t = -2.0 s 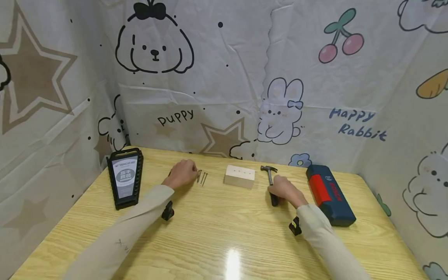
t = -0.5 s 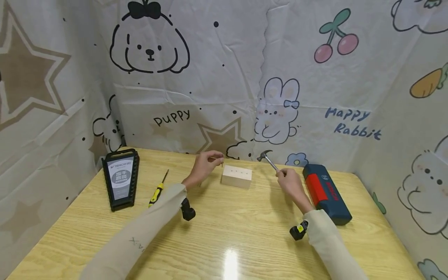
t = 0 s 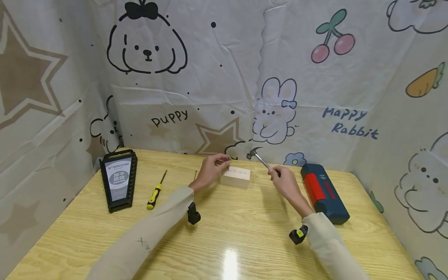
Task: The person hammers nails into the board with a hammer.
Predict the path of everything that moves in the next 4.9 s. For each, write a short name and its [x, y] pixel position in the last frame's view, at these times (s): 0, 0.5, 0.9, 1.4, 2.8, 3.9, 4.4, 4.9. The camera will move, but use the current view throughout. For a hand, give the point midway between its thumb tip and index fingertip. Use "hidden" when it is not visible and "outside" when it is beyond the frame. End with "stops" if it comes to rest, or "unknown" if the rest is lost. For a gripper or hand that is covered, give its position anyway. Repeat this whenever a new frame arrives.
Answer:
metal nail: [229, 164] [230, 165] [231, 166] [231, 165] [245, 167] stops
left hand: [230, 161] [232, 162] [232, 163] [231, 162] [244, 163] stops

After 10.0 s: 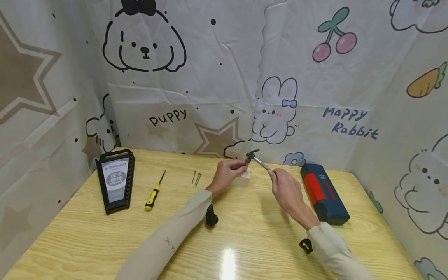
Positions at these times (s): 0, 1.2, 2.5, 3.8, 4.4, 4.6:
claw hammer: hidden [280, 167] [278, 164] [270, 161] stops
metal nail: [194, 177] [194, 177] [196, 166] [241, 165] stops
left hand: [247, 165] [199, 164] [198, 159] [240, 161] stops

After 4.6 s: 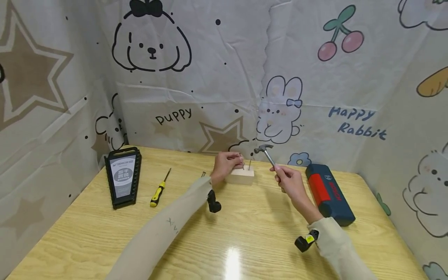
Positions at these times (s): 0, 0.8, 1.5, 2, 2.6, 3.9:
claw hammer: [272, 162] [266, 159] [268, 160] [269, 163] [262, 160] [270, 146]
right hand: [270, 168] [268, 164] [268, 164] [270, 167] [264, 163] [268, 156]

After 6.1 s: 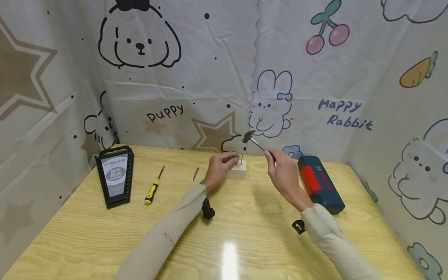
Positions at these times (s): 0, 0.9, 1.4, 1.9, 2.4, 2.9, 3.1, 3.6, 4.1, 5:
claw hammer: [262, 149] [260, 155] [260, 158] [257, 161] [258, 164] [257, 163] [260, 162] [259, 160] [260, 157] [257, 154]
metal nail: [195, 173] [195, 173] [195, 173] [191, 172] [191, 168] [210, 161] [217, 158] [228, 157] [231, 157] [231, 158]
left hand: [238, 157] [208, 155] [194, 171] [189, 173] [192, 165] [212, 157] [218, 155] [229, 153] stops
right hand: [263, 154] [261, 159] [261, 161] [259, 165] [258, 166] [258, 165] [260, 165] [260, 162] [260, 160] [257, 158]

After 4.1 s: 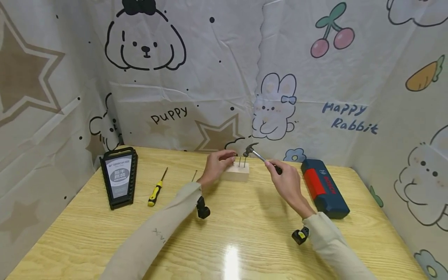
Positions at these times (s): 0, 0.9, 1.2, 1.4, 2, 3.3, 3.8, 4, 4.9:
claw hammer: [263, 159] [260, 156] [255, 147] [257, 142] hidden [266, 145] [259, 155] [254, 155] [260, 157]
right hand: [263, 162] [260, 160] [255, 151] [255, 147] unknown

